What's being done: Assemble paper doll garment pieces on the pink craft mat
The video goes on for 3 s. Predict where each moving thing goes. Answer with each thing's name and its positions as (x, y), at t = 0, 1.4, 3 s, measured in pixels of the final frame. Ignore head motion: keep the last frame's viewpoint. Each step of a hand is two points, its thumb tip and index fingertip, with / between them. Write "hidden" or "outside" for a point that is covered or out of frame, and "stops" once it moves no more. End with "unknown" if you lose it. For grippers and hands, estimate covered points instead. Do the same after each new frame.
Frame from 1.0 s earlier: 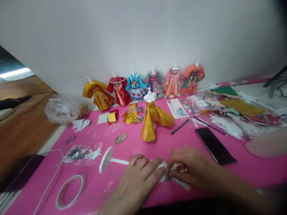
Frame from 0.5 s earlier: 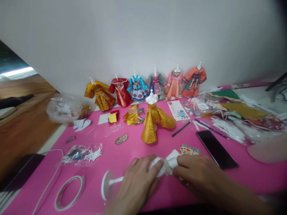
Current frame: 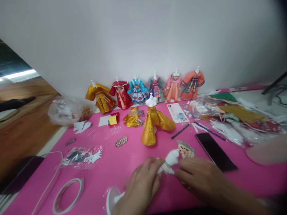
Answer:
small pale green fabric band: (168, 168) (175, 167) (188, 141)
fan-shaped patterned fabric piece: (186, 150) hidden (198, 150)
left hand: (157, 175)/(165, 161) (158, 161)/(162, 155) unknown
right hand: (181, 172)/(180, 180) (170, 157)/(171, 161) (183, 138)/(181, 140)

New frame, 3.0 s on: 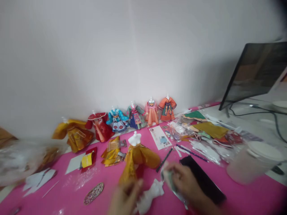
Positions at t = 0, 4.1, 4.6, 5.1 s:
mini mannequin in strapless gold dress: (137, 158) (137, 158) (140, 147) (143, 136)

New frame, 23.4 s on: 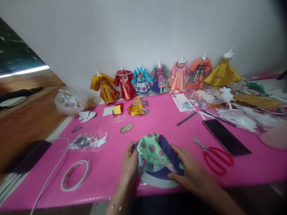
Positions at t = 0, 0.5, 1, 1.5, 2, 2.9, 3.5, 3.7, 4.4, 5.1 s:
green floral and purple fabric bundle: (157, 158) (150, 158) (151, 160) (152, 156) (139, 134) (127, 145) (136, 157) (139, 158) (137, 155) (137, 155)
gray-green garment piece with pink cuffs: hidden hidden hidden hidden (136, 159) (136, 159) (136, 159) (136, 159) (153, 172) (168, 153)
left hand: (143, 146)/(141, 146) (125, 150)/(123, 141) (134, 154)/(136, 155) (124, 149)/(124, 148) (124, 144)/(123, 146) (121, 137)/(121, 138) (123, 152)/(122, 149) (126, 158)/(126, 153) (131, 159)/(134, 164) (140, 147)/(141, 150)
right hand: (172, 169)/(170, 147) (176, 168)/(170, 163) (186, 165)/(183, 169) (162, 170)/(160, 173) (157, 120)/(156, 121) (154, 161)/(149, 156) (189, 164)/(179, 166) (186, 168)/(174, 166) (162, 161)/(157, 156) (168, 130)/(170, 131)

